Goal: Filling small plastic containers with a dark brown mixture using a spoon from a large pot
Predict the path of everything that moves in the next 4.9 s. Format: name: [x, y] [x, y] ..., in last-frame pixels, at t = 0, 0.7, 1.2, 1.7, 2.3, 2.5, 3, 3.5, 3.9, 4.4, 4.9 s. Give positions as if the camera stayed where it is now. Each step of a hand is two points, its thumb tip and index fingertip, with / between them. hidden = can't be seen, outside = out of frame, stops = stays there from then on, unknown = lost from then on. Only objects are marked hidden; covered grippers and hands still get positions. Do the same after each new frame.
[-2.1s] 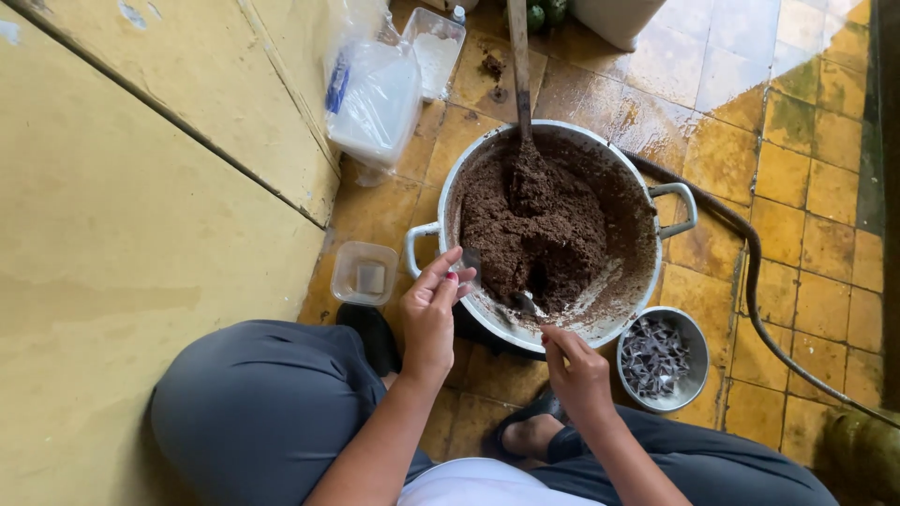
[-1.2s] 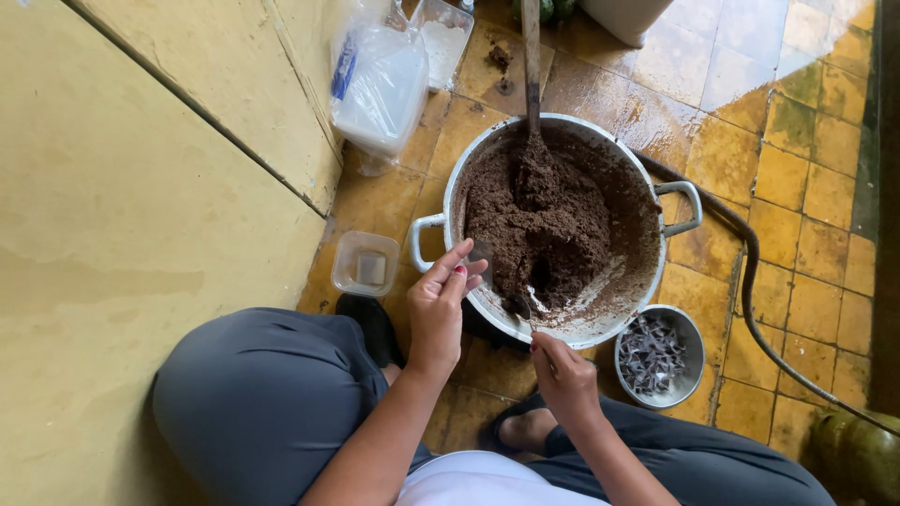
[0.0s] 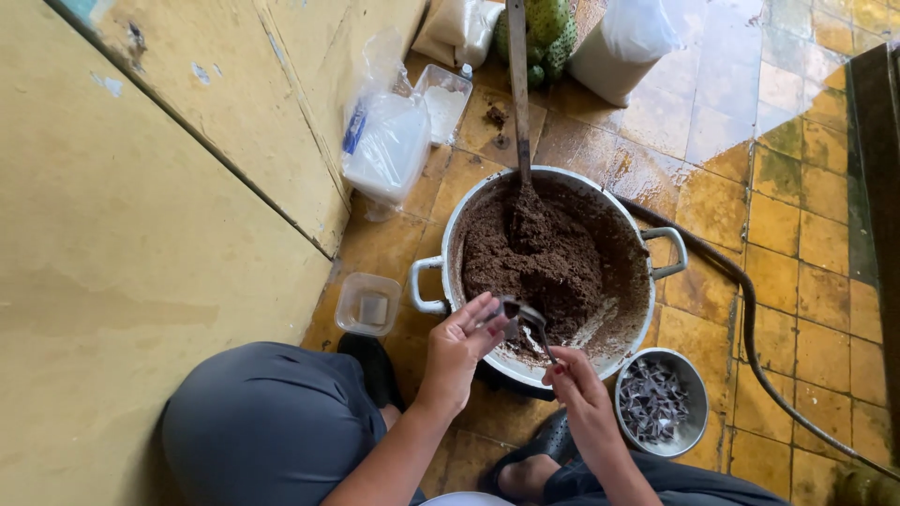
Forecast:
metal spoon: [543, 343] [532, 343] [552, 328] [584, 358] stops
small clear plastic wrapper: [501, 313] [496, 319] [485, 318] [504, 329] [517, 349] [520, 353] [516, 353] [514, 354] [510, 357] [508, 372] [513, 368]
left hand: [495, 328]/[488, 294] [492, 335]/[486, 294] [484, 331]/[473, 289] [483, 321]/[488, 304] [500, 338]/[508, 335] [503, 341]/[510, 335] [504, 344]/[511, 340] [500, 339]/[507, 338] [501, 343]/[509, 327] [492, 349]/[502, 326] [500, 348]/[512, 328]
right hand: [558, 372]/[548, 351] [542, 380]/[535, 361] [570, 368]/[566, 347] [538, 355]/[526, 345] [527, 364]/[525, 353] [535, 363]/[529, 344] [543, 361]/[527, 336] [530, 369]/[516, 338] [533, 367]/[515, 343] [519, 376]/[500, 355] [525, 373]/[507, 350]

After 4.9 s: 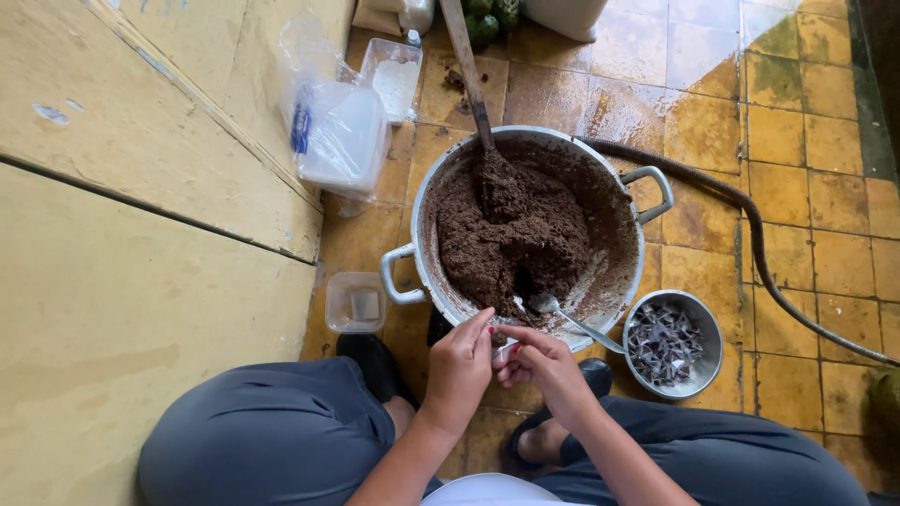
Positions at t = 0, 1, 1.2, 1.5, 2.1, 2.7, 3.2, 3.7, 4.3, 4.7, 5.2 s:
small clear plastic wrapper: [501, 347] [510, 313] [507, 321] [502, 325] [505, 335] [507, 330] [505, 332] [509, 335] [533, 361] [541, 368] [528, 356]
left hand: [483, 330]/[492, 308] [503, 332]/[499, 300] [487, 324]/[500, 308] [481, 323]/[493, 312] [487, 326]/[499, 320] [487, 339]/[498, 312] [512, 340]/[506, 317] [510, 343]/[505, 326] [524, 365]/[518, 355] [532, 379]/[539, 347] [521, 363]/[527, 342]
right hand: [515, 350]/[494, 329] [521, 338]/[516, 305] [513, 341]/[506, 309] [524, 336]/[515, 311] [524, 339]/[511, 313] [530, 337]/[509, 319] [529, 337]/[512, 318] [524, 342]/[523, 342] [544, 347]/[540, 351] [547, 351]/[536, 347] [537, 359]/[524, 335]

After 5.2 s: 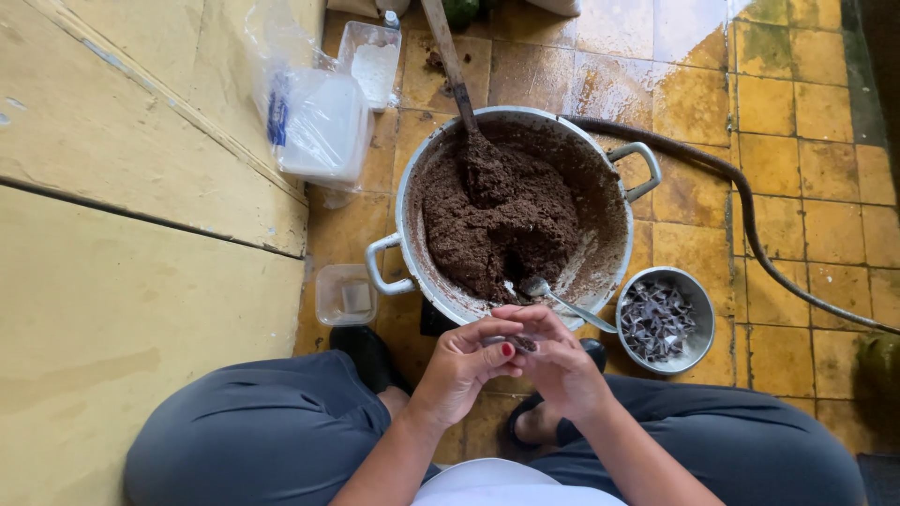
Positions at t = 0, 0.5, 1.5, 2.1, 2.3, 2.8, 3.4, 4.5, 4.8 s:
small clear plastic wrapper: [519, 343] [522, 343] [522, 345] [522, 345] [523, 346] [507, 329] [507, 328] [514, 340] [520, 343]
left hand: [512, 351]/[518, 328] [504, 344]/[513, 332] [517, 347]/[523, 330] [524, 348]/[529, 331] [524, 348]/[530, 330] [499, 323]/[502, 306] [497, 322]/[501, 304] [505, 325]/[509, 320] [508, 332]/[512, 328]
right hand: [528, 345]/[515, 322] [538, 346]/[510, 322] [533, 339]/[500, 317] [521, 339]/[492, 311] [518, 335]/[488, 310] [506, 336]/[508, 319] [505, 334]/[504, 319] [523, 321]/[516, 323] [529, 329]/[527, 331]

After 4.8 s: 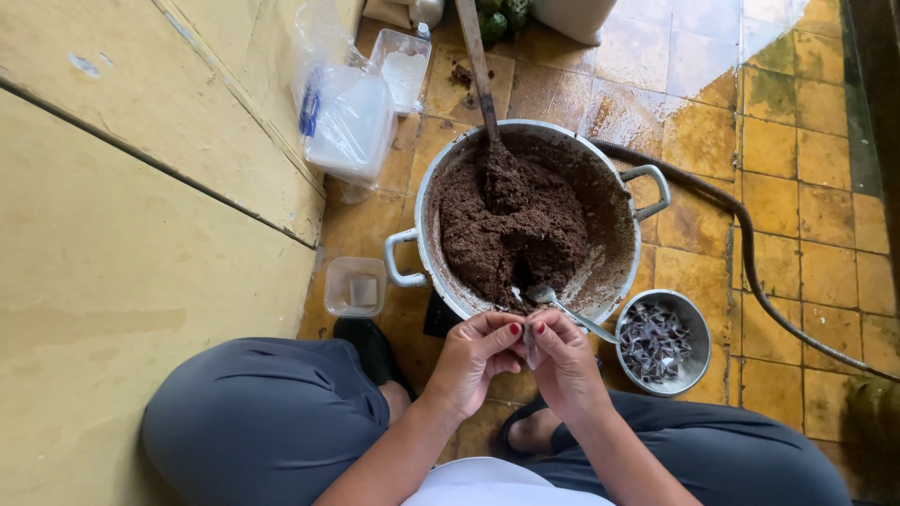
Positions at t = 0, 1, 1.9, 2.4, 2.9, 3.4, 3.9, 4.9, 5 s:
small clear plastic wrapper: [529, 340] [517, 289] [520, 287] [527, 286] [531, 291] [521, 291] [527, 292] [519, 288] [520, 287]
left hand: [518, 328]/[522, 325] [508, 277]/[508, 275] [506, 283]/[509, 270] [521, 292]/[518, 272] [526, 298]/[526, 289] [508, 284]/[501, 281] [521, 301]/[521, 293] [495, 282]/[504, 284] [504, 287]/[515, 279]
right hand: [538, 327]/[536, 329] [528, 285]/[530, 279] [531, 293]/[523, 277] [536, 294]/[533, 284] [540, 298]/[540, 294] [536, 294]/[531, 284] [536, 301]/[536, 293] [536, 290]/[536, 286] [537, 289]/[538, 290]

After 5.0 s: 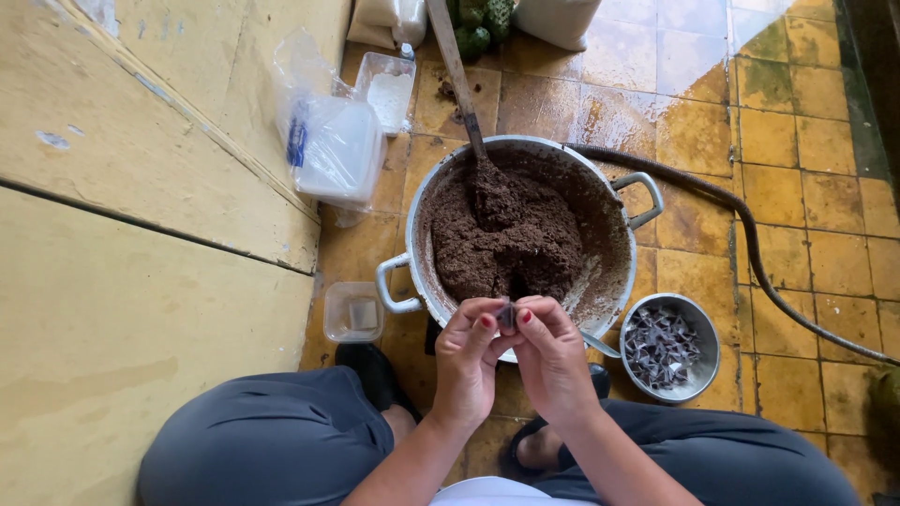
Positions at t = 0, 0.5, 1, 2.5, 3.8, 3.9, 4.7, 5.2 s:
metal bowl of wrapped sweets: [669, 349] [669, 349] [669, 349] [669, 349] [654, 369] [656, 413] hidden hidden
left hand: [489, 320]/[501, 308] [505, 333]/[508, 326] [508, 337]/[508, 335] [410, 300]/[402, 279] [334, 298]/[326, 278] [325, 297]/[317, 277] [347, 298]/[347, 289] [361, 305]/[347, 293]
right hand: [524, 318]/[525, 319] [520, 334]/[519, 327] [520, 336]/[518, 333] [768, 341]/[772, 338] [671, 423]/[684, 417] [675, 467]/[690, 460] [824, 457]/[811, 436] [673, 389]/[643, 357]

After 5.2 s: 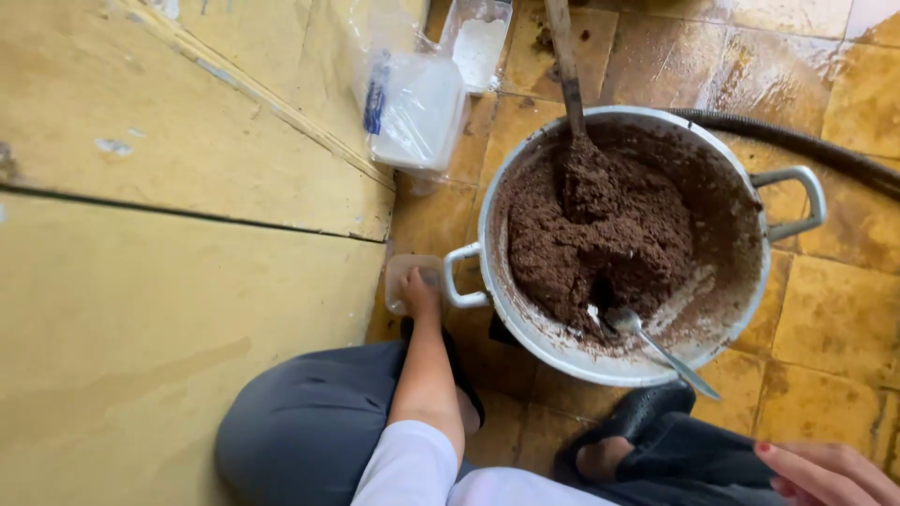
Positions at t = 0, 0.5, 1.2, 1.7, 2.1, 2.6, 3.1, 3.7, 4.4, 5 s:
metal spoon: [661, 351] [661, 351] [661, 351] [644, 354] [634, 333] [612, 323] [612, 331] [624, 328] [631, 324] [635, 342]
small clear plastic wrapper: hidden hidden [391, 263] [431, 296] [507, 332] [560, 320] [602, 299] [564, 291] [564, 295] [554, 288]
left hand: [430, 281]/[417, 266] [420, 276]/[425, 284] [393, 273]/[399, 260] [432, 289]/[423, 271] [496, 344]/[496, 319] [545, 330]/[560, 309] [582, 311]/[595, 292] [546, 307]/[562, 283] stops
right hand: [792, 498]/[759, 449] [779, 448]/[752, 412] [805, 500]/[786, 458] [667, 405]/[681, 386] [665, 371]/[649, 358] [636, 350]/[617, 333] [614, 339]/[611, 334] [636, 336]/[633, 331] [647, 335]/[644, 329] [668, 355]/[660, 351]

